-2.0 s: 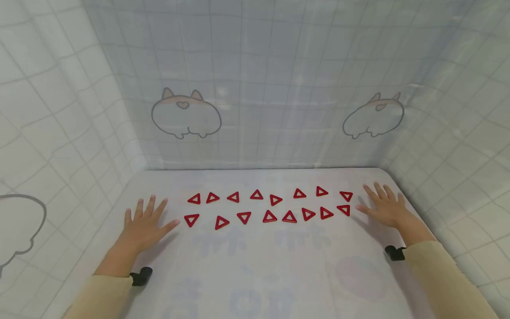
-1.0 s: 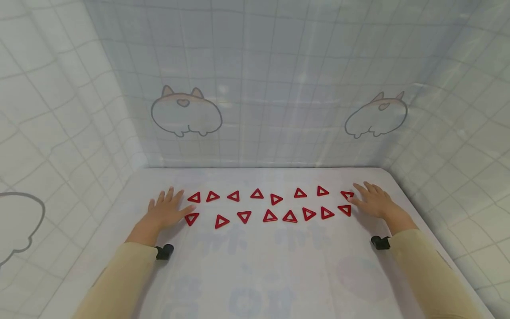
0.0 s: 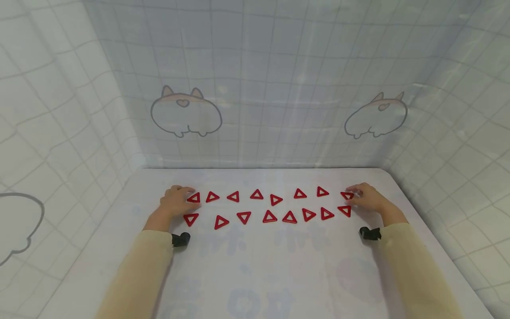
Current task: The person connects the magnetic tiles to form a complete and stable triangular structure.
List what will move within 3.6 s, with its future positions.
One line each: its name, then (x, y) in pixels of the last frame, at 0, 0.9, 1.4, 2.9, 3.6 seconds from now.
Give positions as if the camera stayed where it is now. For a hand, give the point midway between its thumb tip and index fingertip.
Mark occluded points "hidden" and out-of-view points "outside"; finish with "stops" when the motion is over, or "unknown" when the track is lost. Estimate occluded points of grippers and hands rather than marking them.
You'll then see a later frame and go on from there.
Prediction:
red and yellow triangular magnetic tile: (194, 198) (192, 199) (190, 199) (214, 217) (239, 231)
red and yellow triangular magnetic tile: (347, 196) (348, 195) (350, 194) (337, 210) (317, 218)
left hand: (188, 199) (186, 201) (186, 202) (211, 219) (236, 236)
right hand: (342, 198) (341, 198) (342, 198) (329, 212) (308, 223)

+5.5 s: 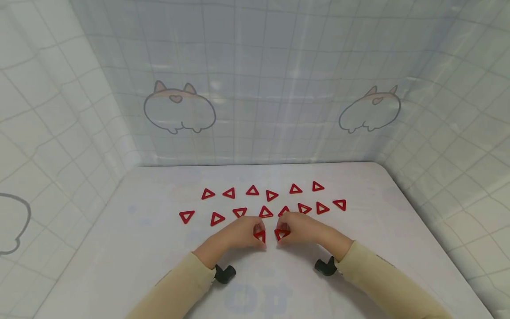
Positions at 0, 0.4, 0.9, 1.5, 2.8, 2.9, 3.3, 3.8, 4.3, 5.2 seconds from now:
left hand: (258, 243) (256, 243) (256, 243) (258, 241) (254, 239) (251, 233) (227, 205) (206, 190) (201, 192) (202, 195)

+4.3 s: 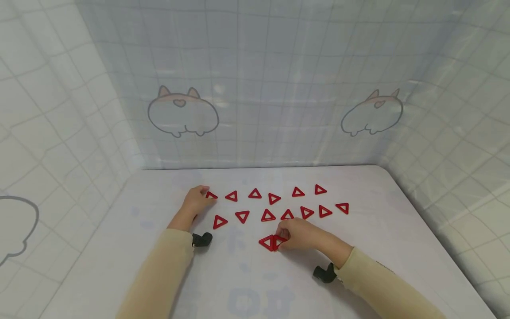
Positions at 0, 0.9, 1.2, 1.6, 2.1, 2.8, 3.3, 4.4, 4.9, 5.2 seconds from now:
red and yellow triangular magnetic tile: (210, 196) (212, 195) (216, 195) (223, 201) (232, 213) (247, 235) (253, 244) (258, 243) stops
left hand: (203, 195) (205, 197) (208, 197) (216, 203) (226, 216) (242, 240) (248, 249) (251, 250) stops

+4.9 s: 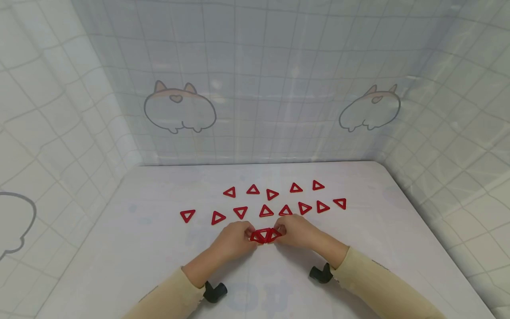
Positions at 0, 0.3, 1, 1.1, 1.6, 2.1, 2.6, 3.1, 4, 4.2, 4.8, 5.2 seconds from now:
left hand: (249, 243) (251, 242) (252, 239) (252, 239) (255, 238) (257, 239) (259, 239) stops
right hand: (267, 239) (266, 239) (265, 236) (265, 236) (262, 236) (262, 236) (274, 218) (297, 192) (310, 185) stops

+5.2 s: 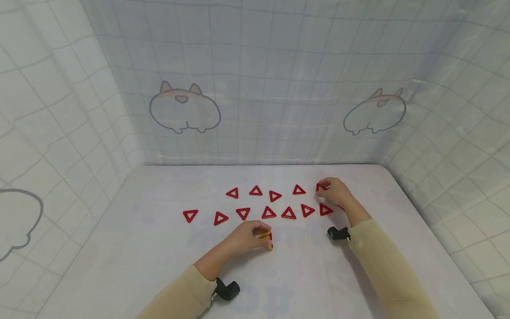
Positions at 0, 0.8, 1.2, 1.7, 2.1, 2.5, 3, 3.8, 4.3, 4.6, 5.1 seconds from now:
red and yellow triangular magnetic tile: (322, 188) (310, 206) (304, 217) (293, 228) (284, 232) (281, 234) (277, 236) (273, 236) (270, 237) stops
right hand: (312, 190) (300, 208) (292, 220) (282, 230) (272, 237) (268, 240) (266, 240) (266, 239) (264, 240) (264, 241) (274, 234)

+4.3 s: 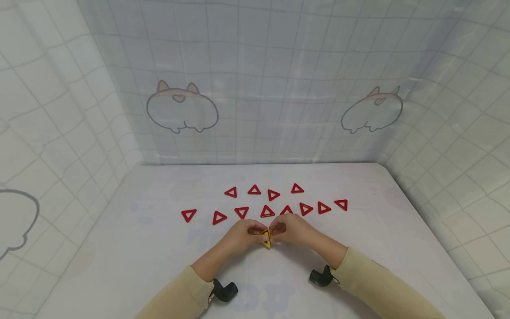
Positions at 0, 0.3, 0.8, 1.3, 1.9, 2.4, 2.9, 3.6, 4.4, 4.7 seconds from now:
red and yellow triangular magnetic tile: (267, 237) (265, 238) (267, 239) (266, 239) (248, 217) (219, 195) (202, 190) (197, 192) stops
red and yellow triangular magnetic tile: (267, 237) (265, 238) (267, 239) (266, 239) (248, 217) (219, 195) (202, 190) (197, 192) stops
red and yellow triangular magnetic tile: (265, 236) (265, 236) (266, 238) (266, 238) (248, 217) (219, 195) (202, 190) (197, 192) stops
red and yellow triangular magnetic tile: (269, 237) (267, 237) (269, 239) (268, 239) (249, 217) (221, 195) (203, 190) (198, 192) stops
left hand: (260, 237) (260, 238) (264, 237) (263, 237) (241, 215) (211, 190) (193, 185) (188, 186) (210, 184) (222, 191)
right hand: (263, 239) (263, 240) (273, 233) (290, 221) (318, 200) (333, 197) (336, 204) (336, 209) (339, 213) (337, 215)

